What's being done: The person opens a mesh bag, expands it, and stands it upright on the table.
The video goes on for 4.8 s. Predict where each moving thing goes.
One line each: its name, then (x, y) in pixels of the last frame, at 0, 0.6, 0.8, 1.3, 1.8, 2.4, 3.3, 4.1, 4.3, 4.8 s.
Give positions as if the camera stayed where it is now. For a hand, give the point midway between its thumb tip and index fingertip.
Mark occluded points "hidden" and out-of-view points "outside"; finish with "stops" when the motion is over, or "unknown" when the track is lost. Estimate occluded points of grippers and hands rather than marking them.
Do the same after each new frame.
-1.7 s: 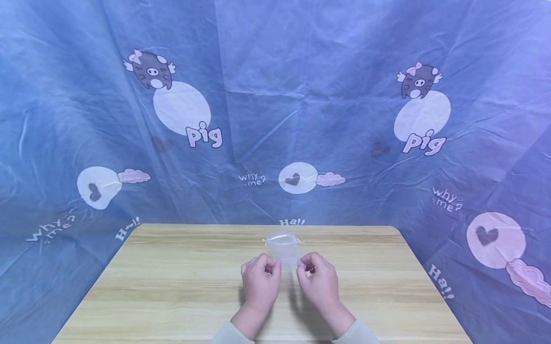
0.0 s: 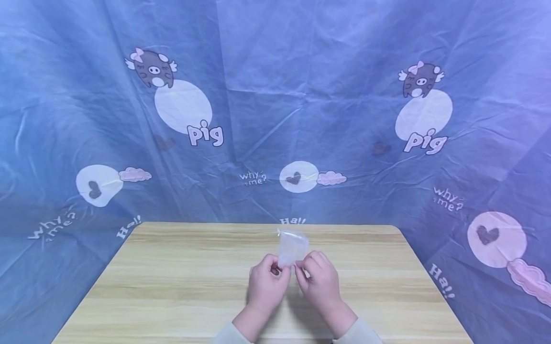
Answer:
small white mesh drawstring bag: (292, 248) (294, 253) (295, 255) (296, 253) (298, 252) (296, 251) (296, 256) (299, 264) (300, 266) (298, 274)
right hand: (302, 265) (315, 247) (316, 244) (317, 248) (317, 247) (317, 247) (316, 248) (313, 254) (310, 258) (306, 266)

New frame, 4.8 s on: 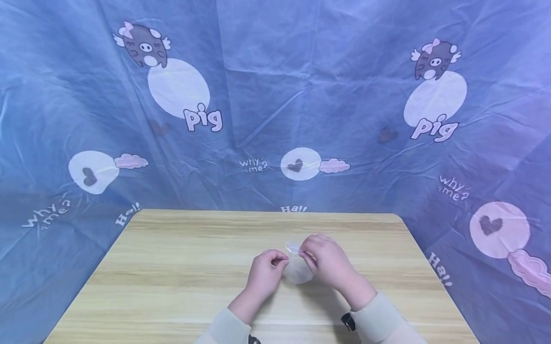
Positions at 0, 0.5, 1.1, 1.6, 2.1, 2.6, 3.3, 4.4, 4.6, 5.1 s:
small white mesh drawstring bag: (298, 264) (295, 267) (294, 270) (291, 269) (292, 268) (297, 249) (298, 252) (294, 268) (294, 269) (296, 264)
right hand: (306, 256) (303, 262) (300, 267) (297, 261) (302, 259) (313, 243) (311, 246) (305, 265) (303, 261) (310, 255)

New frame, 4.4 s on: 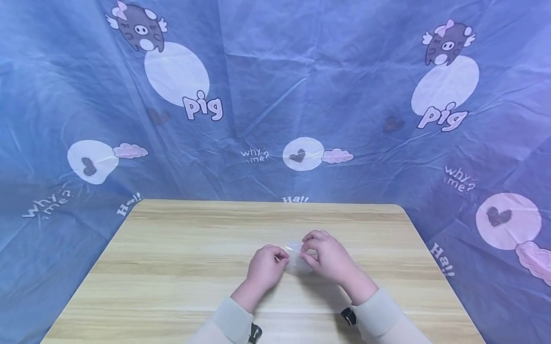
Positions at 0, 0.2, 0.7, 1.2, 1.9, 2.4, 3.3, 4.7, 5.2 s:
small white mesh drawstring bag: (296, 260) (296, 260) (298, 255) (301, 245) (303, 244) (300, 244) (301, 247) (296, 258) (295, 258)
left hand: (293, 263) (292, 261) (287, 261) (301, 259) (296, 257) (288, 251) (284, 246) (292, 259) (291, 260)
right hand: (307, 257) (305, 253) (312, 247) (319, 235) (321, 234) (321, 235) (323, 237) (308, 256) (307, 256)

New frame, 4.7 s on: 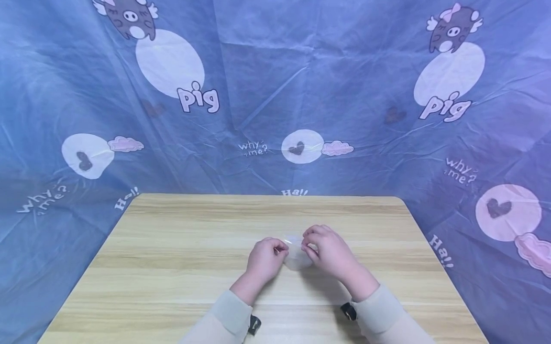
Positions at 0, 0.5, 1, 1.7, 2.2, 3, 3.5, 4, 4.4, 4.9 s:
small white mesh drawstring bag: (296, 253) (295, 253) (294, 250) (300, 238) (298, 237) (295, 249) (294, 254) (293, 251) (294, 249) (299, 238)
left hand: (292, 254) (291, 254) (286, 253) (289, 248) (284, 243) (290, 251) (289, 255) (287, 252) (282, 250) (294, 251)
right hand: (308, 251) (307, 251) (308, 244) (320, 233) (318, 233) (307, 248) (306, 255) (306, 246) (310, 243) (320, 231)

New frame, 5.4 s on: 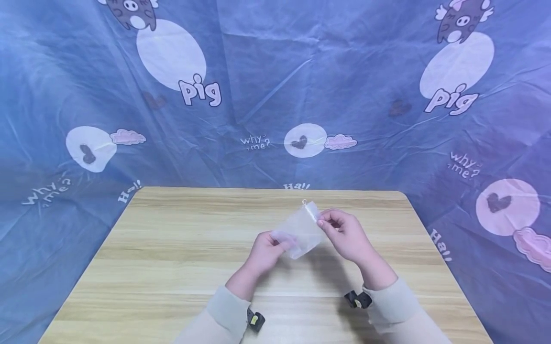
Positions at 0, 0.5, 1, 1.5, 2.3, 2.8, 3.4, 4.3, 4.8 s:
left hand: (300, 244) (291, 233) (288, 238) (307, 250) (295, 242) (309, 249) (307, 253) (299, 242) (295, 238)

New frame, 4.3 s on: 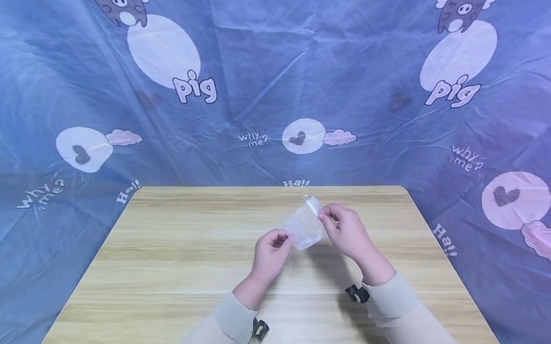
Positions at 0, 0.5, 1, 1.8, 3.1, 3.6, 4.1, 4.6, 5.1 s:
small white mesh drawstring bag: (305, 224) (302, 225) (303, 227) (304, 221) (301, 226) (300, 231) (301, 237) (303, 240) (303, 244)
left hand: (300, 241) (296, 237) (300, 235) (300, 239) (295, 242) (287, 229) (296, 239) (298, 244) (299, 247)
right hand: (326, 217) (324, 222) (324, 224) (326, 218) (323, 222) (319, 229) (316, 235) (319, 239) (319, 243)

